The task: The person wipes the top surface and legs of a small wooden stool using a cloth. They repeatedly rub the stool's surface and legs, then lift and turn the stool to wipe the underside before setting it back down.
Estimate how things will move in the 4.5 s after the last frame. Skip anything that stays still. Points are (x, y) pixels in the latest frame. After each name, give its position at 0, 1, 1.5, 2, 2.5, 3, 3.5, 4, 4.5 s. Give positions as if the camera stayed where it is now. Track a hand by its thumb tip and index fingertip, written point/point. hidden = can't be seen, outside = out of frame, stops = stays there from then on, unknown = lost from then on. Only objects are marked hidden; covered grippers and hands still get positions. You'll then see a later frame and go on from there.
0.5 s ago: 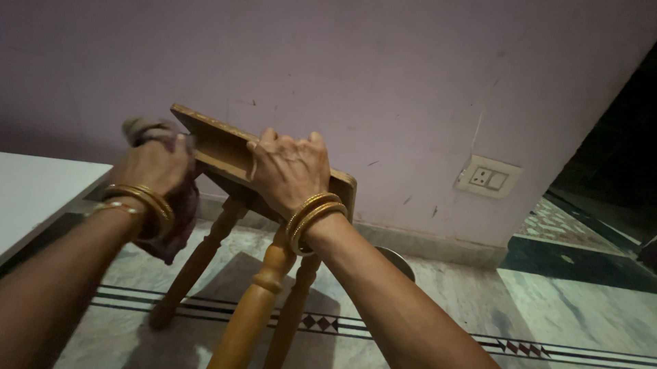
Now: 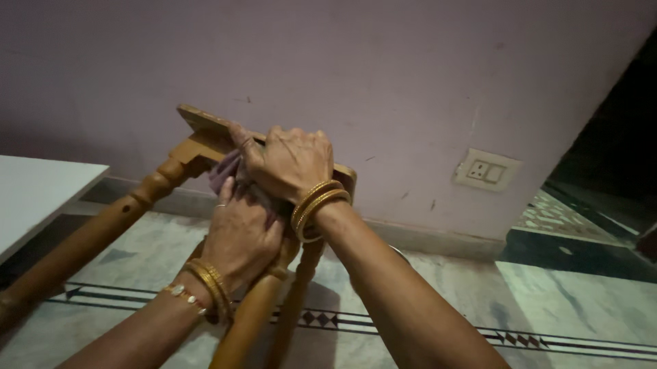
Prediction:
small wooden stool: (231, 169) (229, 180) (228, 181) (222, 175) (233, 196) (242, 238) (242, 249) (250, 235) (243, 239)
purple cloth: (238, 179) (249, 205) (205, 211) (226, 213) (198, 215) (201, 246) (202, 256) (197, 252) (194, 266)
left hand: (279, 213)/(273, 199) (251, 236)/(259, 231) (191, 197)/(191, 190) (233, 203)/(245, 199) (187, 190)/(199, 184) (192, 227)/(203, 224) (198, 236)/(205, 234) (203, 253)/(207, 248) (195, 255)/(202, 258)
right hand: (232, 132)/(276, 175) (237, 141)/(267, 166) (236, 149)/(260, 154) (239, 145)/(258, 154) (242, 155)/(261, 172) (251, 196)/(268, 205) (245, 206)/(261, 213) (223, 268)/(220, 270) (221, 282)/(231, 299)

